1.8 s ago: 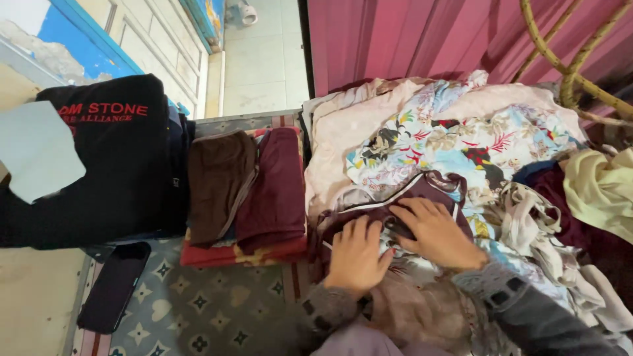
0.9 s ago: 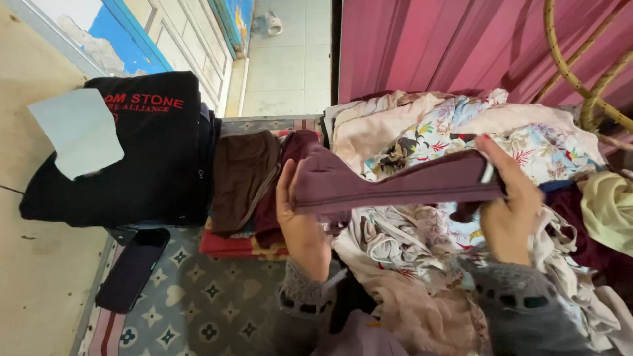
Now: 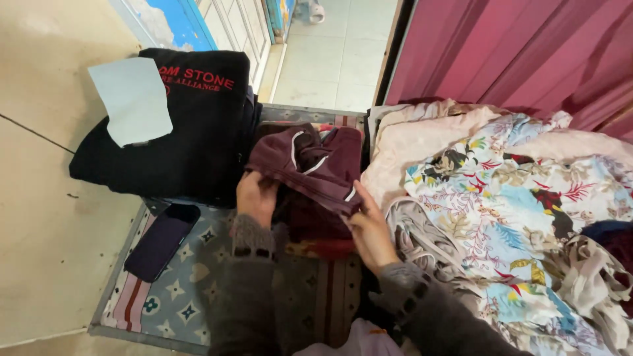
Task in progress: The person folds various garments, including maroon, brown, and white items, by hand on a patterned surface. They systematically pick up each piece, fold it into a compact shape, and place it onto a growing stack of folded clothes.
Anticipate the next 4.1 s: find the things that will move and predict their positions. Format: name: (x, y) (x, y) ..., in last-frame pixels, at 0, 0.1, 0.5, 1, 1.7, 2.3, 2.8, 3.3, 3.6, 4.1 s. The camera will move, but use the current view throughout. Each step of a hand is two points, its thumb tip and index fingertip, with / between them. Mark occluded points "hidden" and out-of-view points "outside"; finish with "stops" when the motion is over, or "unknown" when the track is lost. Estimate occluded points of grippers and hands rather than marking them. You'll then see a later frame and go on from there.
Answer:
left hand: (259, 158)/(260, 148) (247, 158)/(251, 155) (264, 134)/(259, 124) (267, 124)/(268, 119) (306, 113)/(299, 112) (278, 216)/(279, 180) (284, 133)/(279, 135) (257, 126)/(262, 131) (263, 129)/(256, 133) (265, 133)/(261, 127)
right hand: (348, 214)/(356, 178) (359, 204)/(355, 180) (355, 212)/(360, 197) (354, 202)/(357, 189) (337, 152)/(337, 159) (342, 155)/(338, 156) (323, 163)/(331, 151) (327, 153)/(325, 157) (332, 146)/(331, 144) (306, 114)/(304, 111)

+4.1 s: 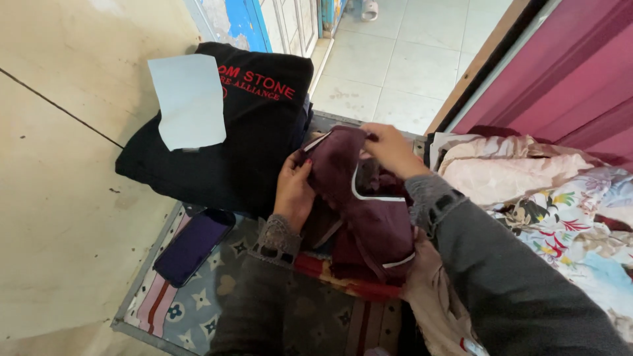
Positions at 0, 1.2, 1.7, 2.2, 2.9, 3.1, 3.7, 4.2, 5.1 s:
maroon bra with white trim: (356, 203) (363, 210) (363, 207) (363, 209) (357, 213) (361, 215) (376, 208) (397, 230) (397, 230)
white bra: outside outside outside outside outside outside outside outside (501, 308)
left hand: (310, 159)/(306, 150) (328, 157)/(317, 151) (325, 150)/(322, 146) (324, 144)/(323, 132) (353, 173)/(355, 154) (371, 180)/(365, 153) (379, 248)/(382, 210) (389, 294)/(392, 262) (464, 314)/(463, 303)
right hand: (359, 143)/(357, 139) (400, 256)/(408, 247) (395, 246)/(410, 241) (408, 246)/(411, 230) (401, 218)/(404, 198) (368, 232)/(376, 199) (529, 309)/(554, 280) outside outside/(620, 326)

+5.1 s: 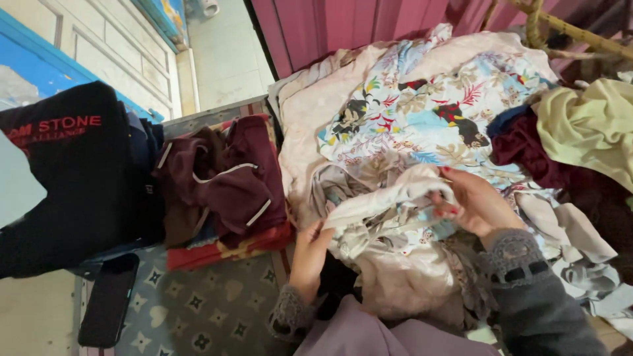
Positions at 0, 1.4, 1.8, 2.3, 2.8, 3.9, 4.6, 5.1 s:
white bra: (386, 206) (362, 178) (390, 177) (399, 165) (421, 211) (398, 222) (390, 157) (398, 183)
left hand: (333, 228)/(334, 220) (287, 181)/(314, 170) (271, 191)/(290, 189) (254, 201)/(255, 205) (347, 239)/(347, 236) (349, 233)/(341, 217) (289, 171)/(289, 155) (324, 187)/(326, 160)
right hand: (449, 170)/(435, 169) (447, 148)/(445, 126) (536, 104)/(542, 90) (583, 112)/(589, 99) (519, 220)/(519, 196) (441, 207)/(440, 198) (485, 145)/(470, 136) (464, 172)/(475, 158)

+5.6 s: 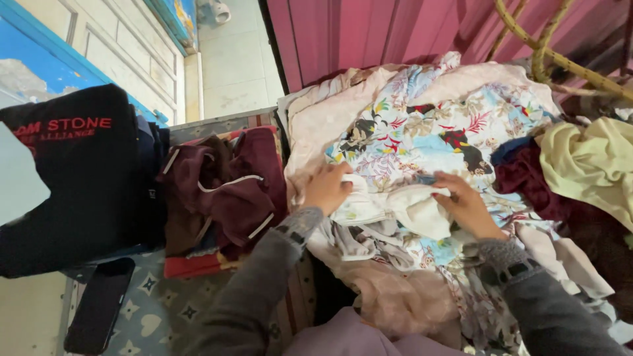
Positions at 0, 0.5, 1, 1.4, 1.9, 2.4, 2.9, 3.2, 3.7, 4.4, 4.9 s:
maroon bra with white trim: (218, 196) (218, 196) (218, 196) (218, 196) (218, 196) (218, 196) (218, 196) (218, 196) (218, 196) (218, 196) (180, 203)
white bra: (391, 206) (395, 197) (279, 134) (198, 176) (202, 187) (203, 192) (200, 188) (202, 191) (181, 199) (185, 194) (183, 187)
left hand: (350, 186)/(350, 175) (357, 183)/(354, 170) (215, 168)/(209, 156) (159, 215)/(154, 211) (157, 223)/(156, 224) (152, 231)/(140, 216) (155, 220)/(151, 216) (158, 223)/(141, 210) (212, 230)/(179, 213) (194, 229)/(184, 225) (178, 159)/(173, 158)
right hand: (434, 198)/(431, 186) (452, 185)/(446, 174) (345, 84)/(335, 72) (230, 123)/(224, 117) (232, 135)/(233, 130) (234, 134)/(234, 134) (234, 142)/(235, 142) (237, 148)/(239, 143) (206, 179)/(190, 162) (225, 191)/(222, 185) (226, 237)/(209, 203)

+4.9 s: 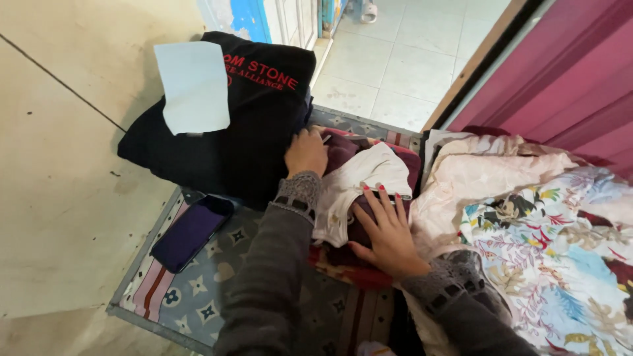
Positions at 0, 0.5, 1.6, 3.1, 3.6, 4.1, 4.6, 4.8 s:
maroon bra with white trim: (356, 203) (360, 204) (358, 211) (347, 198) (351, 200) (342, 158) stops
left hand: (325, 139)/(320, 136) (330, 138)/(326, 133) (347, 152)/(336, 132) (334, 128)/(333, 132) (348, 139)/(355, 131) (346, 123)/(353, 108) (356, 128)/(340, 137) (358, 123)/(344, 136)
right hand: (347, 241)/(353, 203) (357, 236)/(358, 201) (351, 210)/(356, 172) stops

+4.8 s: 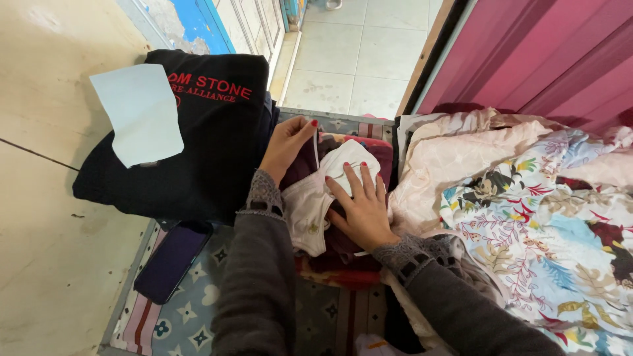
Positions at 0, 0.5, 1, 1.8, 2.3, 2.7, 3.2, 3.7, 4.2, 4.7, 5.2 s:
maroon bra with white trim: (307, 163) (305, 166) (305, 165) (347, 214) stops
pale yellow-green garment: hidden hidden hidden hidden hidden outside outside outside (580, 317) stops
left hand: (318, 125)/(307, 140) (311, 144)/(302, 142) (310, 146)/(302, 144) (319, 202)/(304, 170) (310, 276)/(319, 251) (318, 279)/(322, 246) (360, 294)/(374, 265) (398, 309)/(411, 284) (410, 314)/(428, 291) (438, 314)/(456, 292) (459, 334)/(477, 314)
right hand: (329, 211)/(327, 178) (328, 212)/(327, 180) (328, 211)/(327, 179) (369, 188)/(369, 161) (395, 313)/(379, 292) outside outside outside outside (607, 354)/(625, 344) outside/(585, 347)

